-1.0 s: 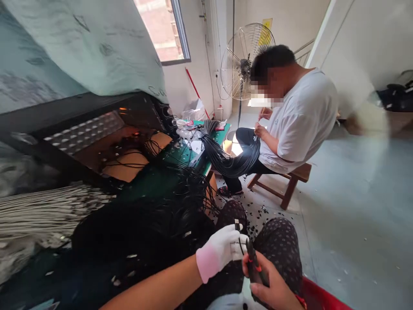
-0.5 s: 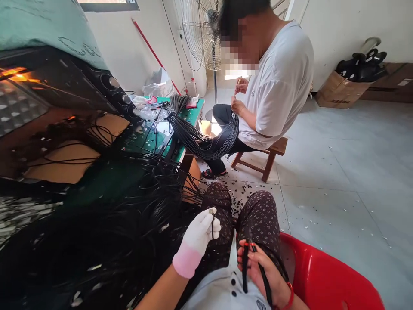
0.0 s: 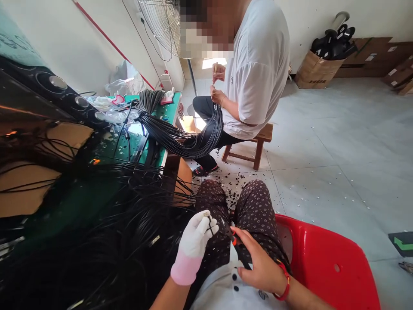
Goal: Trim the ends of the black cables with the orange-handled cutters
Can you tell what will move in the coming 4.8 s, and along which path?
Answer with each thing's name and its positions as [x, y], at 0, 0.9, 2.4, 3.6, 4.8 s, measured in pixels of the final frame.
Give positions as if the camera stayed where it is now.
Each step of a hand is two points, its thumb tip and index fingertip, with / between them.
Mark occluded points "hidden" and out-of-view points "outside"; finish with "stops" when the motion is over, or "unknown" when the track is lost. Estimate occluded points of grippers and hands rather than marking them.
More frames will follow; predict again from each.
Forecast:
orange-handled cutters: [236, 242] [227, 242] [230, 245] [235, 246] [235, 246]
black cable with silver plug: [210, 224] [212, 225] [214, 231] stops
left hand: [208, 217]/[208, 213] [204, 222]/[208, 216] [208, 225]/[212, 225] [209, 228]/[213, 226] [211, 222]/[216, 230]
right hand: [243, 270]/[230, 228] [233, 263]/[222, 230] [237, 258]/[228, 233] [239, 266]/[225, 244] [241, 260]/[229, 241]

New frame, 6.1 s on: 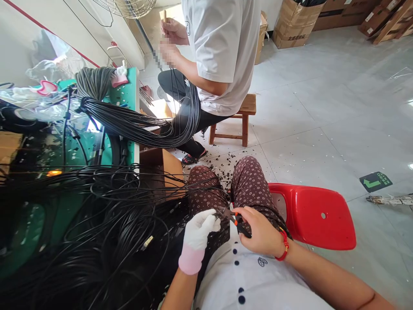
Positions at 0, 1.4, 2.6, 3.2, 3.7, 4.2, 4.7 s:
orange-handled cutters: [237, 220] [234, 224] [246, 228] [247, 232] [255, 256] [271, 221] [239, 226]
black cable with silver plug: [217, 214] [213, 214] [220, 215] [224, 215] [225, 237] [216, 231] [208, 225]
left hand: [214, 215]/[215, 212] [210, 217]/[208, 211] [217, 218]/[217, 211] [223, 216]/[220, 232] [218, 244]/[217, 269] unknown
right hand: [243, 233]/[232, 213] [239, 233]/[231, 218] [251, 240]/[237, 236] [253, 245]/[241, 238] [271, 271]/[250, 270] [268, 237]/[261, 222] [248, 237]/[236, 217]

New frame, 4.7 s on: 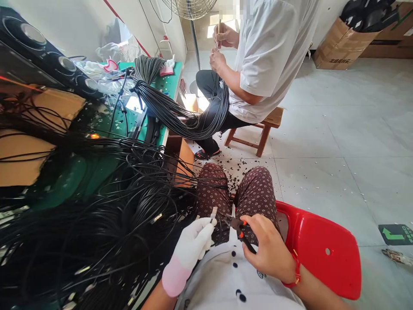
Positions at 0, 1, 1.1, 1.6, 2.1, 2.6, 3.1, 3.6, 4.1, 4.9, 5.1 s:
orange-handled cutters: [241, 230] [236, 229] [235, 228] [240, 228] [237, 230] [238, 231] [245, 227] [248, 225] stops
black cable with silver plug: [212, 219] [220, 218] [219, 219] [221, 216] [220, 216] [222, 216] [230, 213] [232, 210] [231, 208] [232, 208] [234, 205]
left hand: [214, 223]/[217, 227] [219, 225]/[222, 223] [219, 226]/[222, 221] [218, 223]/[219, 215] [219, 223]/[220, 214] [219, 223]/[222, 214] [219, 222]/[224, 215] [225, 224]/[225, 223] [221, 219]/[221, 230] [221, 227]/[224, 224] [215, 220]/[222, 216]

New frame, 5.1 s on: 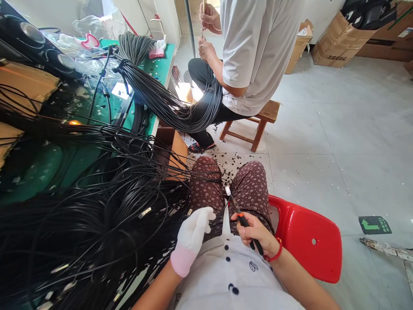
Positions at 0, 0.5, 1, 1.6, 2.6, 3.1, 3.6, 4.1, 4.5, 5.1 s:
black cable with silver plug: [227, 200] [225, 206] stops
left hand: [207, 215]/[214, 211] [226, 215]/[227, 222] [225, 214]/[229, 220] [221, 216]/[225, 210] stops
right hand: [239, 232]/[233, 220] [237, 239]/[229, 221] [238, 235]/[231, 217] [243, 231]/[235, 216] [242, 231]/[236, 212] [242, 232]/[234, 218] [242, 230]/[236, 212] stops

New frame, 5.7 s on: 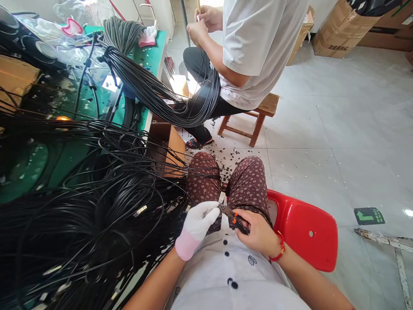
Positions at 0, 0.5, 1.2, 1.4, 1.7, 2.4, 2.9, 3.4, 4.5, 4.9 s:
left hand: [218, 211]/[222, 207] [220, 208]/[224, 209] [219, 206]/[222, 212] [219, 205]/[223, 207] [220, 206]/[227, 209] [220, 209]/[225, 218] [219, 207]/[221, 217] [219, 208]/[221, 217] [220, 207]/[226, 213] [221, 209]/[226, 215]
right hand: [239, 230]/[229, 214] [240, 228]/[233, 209] stops

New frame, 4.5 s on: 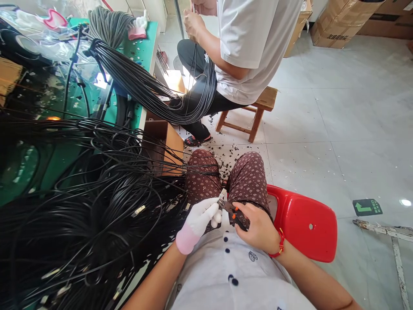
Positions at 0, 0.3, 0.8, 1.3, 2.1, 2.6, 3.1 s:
orange-handled cutters: [237, 214] [237, 215] [271, 196] [306, 220] [312, 219] stops
black cable with silver plug: [219, 201] [220, 202] [225, 195] [231, 193] [243, 201] [230, 207] [239, 217]
left hand: [220, 204]/[226, 210] [220, 206]/[226, 212] [224, 199]/[228, 199] [228, 198]/[232, 193] [235, 210]/[234, 210] [226, 207]/[226, 211] [224, 214]/[218, 221]
right hand: [239, 224]/[233, 203] [241, 223]/[233, 205] [263, 200]/[266, 191] [298, 212]/[309, 220] [252, 190]/[248, 193] [231, 212]/[232, 217] [251, 221]/[257, 233]

